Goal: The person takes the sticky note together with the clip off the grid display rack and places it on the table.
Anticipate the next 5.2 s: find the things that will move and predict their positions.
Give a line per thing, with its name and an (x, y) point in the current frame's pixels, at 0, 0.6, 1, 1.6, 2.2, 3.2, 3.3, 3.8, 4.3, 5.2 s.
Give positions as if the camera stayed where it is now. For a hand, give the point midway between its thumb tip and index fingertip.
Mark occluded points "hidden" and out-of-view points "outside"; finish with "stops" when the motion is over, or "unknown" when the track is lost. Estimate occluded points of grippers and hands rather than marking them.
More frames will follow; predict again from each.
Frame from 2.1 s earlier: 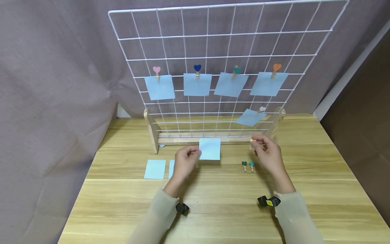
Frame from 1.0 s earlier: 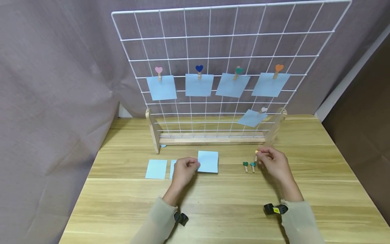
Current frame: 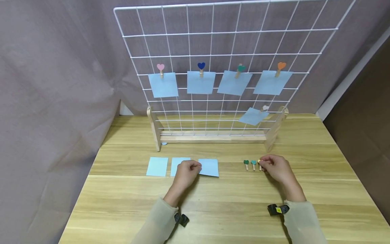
left hand: (208, 166) (208, 168) (208, 168) (216, 165) (223, 152) (232, 137) (232, 137) (233, 132) (241, 126) (248, 123)
right hand: (266, 160) (265, 161) (265, 159) (264, 158) (270, 147) (273, 128) (273, 127) (273, 120) (275, 113) (271, 109)

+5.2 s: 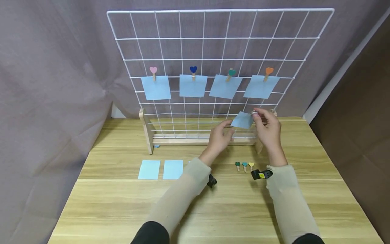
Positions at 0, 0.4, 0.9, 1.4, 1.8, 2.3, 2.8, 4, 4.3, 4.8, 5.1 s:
light blue sticky note: (243, 120) (243, 122) (242, 123) (237, 126) (234, 130) (234, 140) (228, 147) (222, 155) (221, 160) (223, 167) (223, 167)
white heart clip: (254, 113) (254, 113) (255, 113) (260, 117) (263, 122) (264, 128) (263, 133) (259, 150) (257, 154) (258, 159) (258, 162)
left hand: (239, 125) (241, 126) (238, 127) (232, 130) (230, 134) (229, 144) (224, 152) (220, 160) (220, 159) (224, 166) (224, 169)
right hand: (260, 112) (260, 112) (262, 112) (266, 114) (268, 118) (270, 125) (268, 131) (264, 148) (262, 152) (263, 155) (263, 158)

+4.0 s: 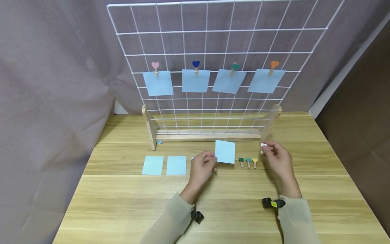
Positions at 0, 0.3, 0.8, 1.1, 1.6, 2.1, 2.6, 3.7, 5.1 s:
light blue sticky note: (225, 152) (225, 156) (227, 164) (227, 164) (227, 165) (227, 167) (224, 169) stops
white heart clip: (263, 146) (261, 151) (262, 156) (262, 158) (262, 162) stops
left hand: (223, 156) (223, 156) (227, 163) (228, 165) (228, 169) (229, 171) (228, 167) (183, 129) (156, 95)
right hand: (268, 145) (266, 148) (267, 152) (267, 155) (268, 159) (267, 160) (268, 158) (223, 130) (181, 92)

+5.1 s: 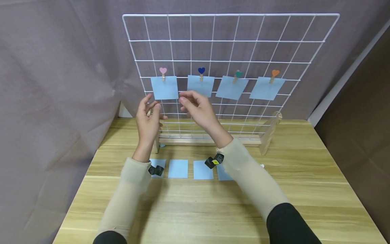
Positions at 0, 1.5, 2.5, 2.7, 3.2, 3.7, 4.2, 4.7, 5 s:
pink heart clip: (163, 73) (163, 74) (163, 75) (163, 75) (163, 73) (164, 71) (166, 71) (175, 70) (179, 67)
right hand: (187, 97) (168, 71) (168, 72) (169, 72) (169, 70) (171, 68) (173, 67) (181, 67) (185, 64)

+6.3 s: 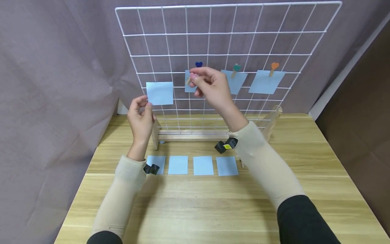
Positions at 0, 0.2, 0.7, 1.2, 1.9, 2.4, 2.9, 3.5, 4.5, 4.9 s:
light blue sticky note: (160, 94) (160, 94) (160, 99) (159, 103) (160, 111) (159, 118) (158, 124) (158, 131) (155, 144) (155, 146)
pink heart clip: (192, 77) (195, 81) (204, 86) (211, 92) (221, 103) (225, 109) (229, 115) (232, 123) (235, 133) (236, 136)
left hand: (157, 101) (157, 102) (158, 106) (157, 110) (158, 118) (156, 125) (155, 131) (156, 138) (153, 152) (153, 154)
right hand: (197, 75) (200, 78) (209, 83) (216, 89) (226, 100) (231, 107) (235, 112) (238, 120) (241, 130) (242, 133)

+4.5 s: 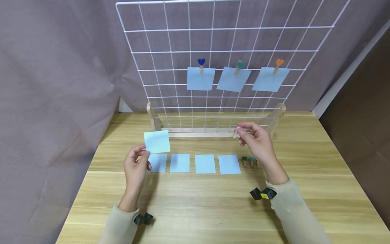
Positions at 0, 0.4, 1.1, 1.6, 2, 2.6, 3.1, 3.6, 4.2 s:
light blue sticky note: (157, 142) (157, 144) (158, 150) (158, 159) (157, 163) (153, 167) (150, 174) (152, 182) (152, 185)
pink heart clip: (238, 131) (239, 135) (240, 142) (241, 148) (242, 152) (246, 156) (247, 160) (248, 163) (247, 168)
left hand: (155, 150) (155, 152) (155, 157) (154, 164) (153, 167) (147, 170) (144, 174) (146, 181) (148, 183)
right hand: (244, 128) (245, 132) (246, 139) (247, 145) (248, 149) (251, 153) (253, 157) (253, 160) (252, 164)

